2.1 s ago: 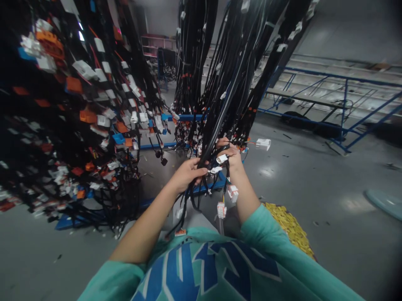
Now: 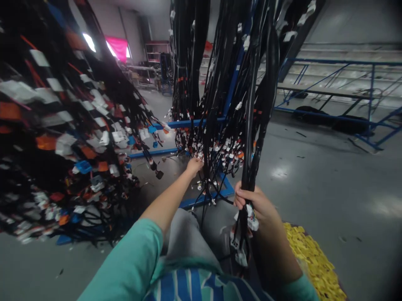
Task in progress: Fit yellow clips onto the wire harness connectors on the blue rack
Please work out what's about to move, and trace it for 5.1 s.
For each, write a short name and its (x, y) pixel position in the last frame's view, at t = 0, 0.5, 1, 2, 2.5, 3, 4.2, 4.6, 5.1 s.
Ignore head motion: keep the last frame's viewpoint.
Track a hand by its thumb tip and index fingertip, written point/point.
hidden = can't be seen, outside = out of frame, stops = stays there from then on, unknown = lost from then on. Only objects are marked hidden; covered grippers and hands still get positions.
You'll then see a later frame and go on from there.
bundle of black wire harnesses: (256, 134) (259, 125) (248, 127) (239, 130) (235, 133) (230, 137) (245, 118) (249, 118) (244, 118)
left hand: (207, 163)/(204, 162) (209, 180)/(207, 182) (215, 168)/(214, 166) (184, 150)/(183, 152) (186, 143)/(188, 141) (194, 157)/(193, 157) (205, 149)/(205, 151) (211, 124)/(209, 122) (198, 176)/(196, 177)
right hand: (235, 193)/(238, 195) (238, 174)/(241, 176) (228, 189)/(229, 189) (217, 189)/(220, 187) unknown

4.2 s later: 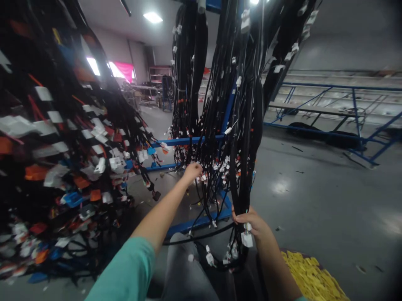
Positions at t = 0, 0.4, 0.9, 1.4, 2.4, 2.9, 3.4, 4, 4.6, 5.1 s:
bundle of black wire harnesses: (246, 142) (249, 141) (244, 140) (232, 146) (229, 154) (240, 141) (248, 135) (246, 137) (243, 141) (241, 139)
left hand: (205, 170)/(206, 172) (211, 144)/(209, 141) (199, 204)/(197, 203) (178, 199)/(177, 209) (210, 223)/(208, 216) (231, 226)/(227, 213) (217, 188)/(219, 188) (220, 157)/(220, 159) (197, 185)/(202, 185) (195, 188)/(202, 185)
right hand: (236, 220)/(235, 214) (236, 211)/(234, 205) (231, 197)/(234, 194) (219, 206)/(222, 201) (217, 232)/(213, 220) (225, 217)/(224, 204) (231, 195)/(235, 194) (231, 192)/(233, 190) (225, 199)/(231, 197) (224, 201)/(229, 196)

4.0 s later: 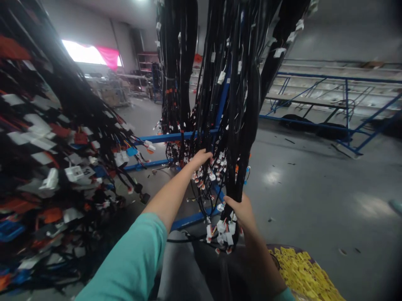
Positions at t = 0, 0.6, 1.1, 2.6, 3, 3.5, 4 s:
bundle of black wire harnesses: (242, 134) (238, 140) (237, 137) (245, 135) (243, 137) (235, 148) (236, 150)
left hand: (213, 156)/(213, 158) (184, 195)/(191, 195) (179, 204)/(188, 201) (202, 152)/(195, 149) (204, 186)/(200, 185) (185, 211)/(191, 215) (177, 233)/(190, 235)
right hand: (224, 196)/(227, 194) (218, 206)/(224, 202) (217, 209)/(222, 202) (228, 213)/(230, 202) (227, 209)/(231, 198) (220, 217)/(224, 205) (218, 222)/(221, 209)

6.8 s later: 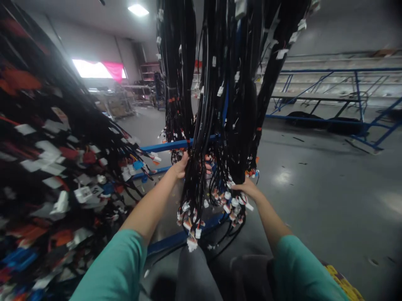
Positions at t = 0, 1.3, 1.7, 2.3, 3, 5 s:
bundle of black wire harnesses: (240, 125) (213, 136) (210, 137) (209, 148) (214, 151) hidden
left hand: (189, 147)/(204, 160) (215, 195)/(216, 188) (208, 188)/(210, 188) (204, 209)/(206, 201) (216, 219)/(213, 203) unknown
right hand: (232, 186)/(232, 174) (214, 168)/(218, 175) (215, 168)/(219, 173) (216, 198)/(213, 199) (217, 194)/(217, 198) (236, 209)/(234, 203)

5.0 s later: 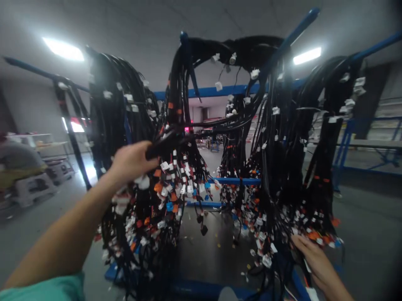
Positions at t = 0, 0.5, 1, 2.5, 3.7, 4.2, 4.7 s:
bundle of black wire harnesses: hidden hidden (201, 45) (260, 91) hidden hidden hidden
black wire harness with white connector: (290, 230) hidden hidden (264, 230) (275, 218) (275, 224) (262, 222)

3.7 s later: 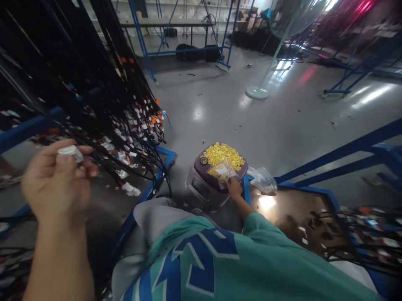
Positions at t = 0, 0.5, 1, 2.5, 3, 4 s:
black wire harness with white connector: (70, 154) (80, 160) (70, 171) (83, 191) (91, 195) (99, 187)
small yellow clip: hidden hidden hidden (85, 192) (95, 192) hidden
left hand: (81, 153)/(73, 142) (99, 164)/(78, 152) (74, 174)/(64, 162) (86, 196)/(88, 181) (90, 201)/(93, 188) (105, 194)/(115, 179)

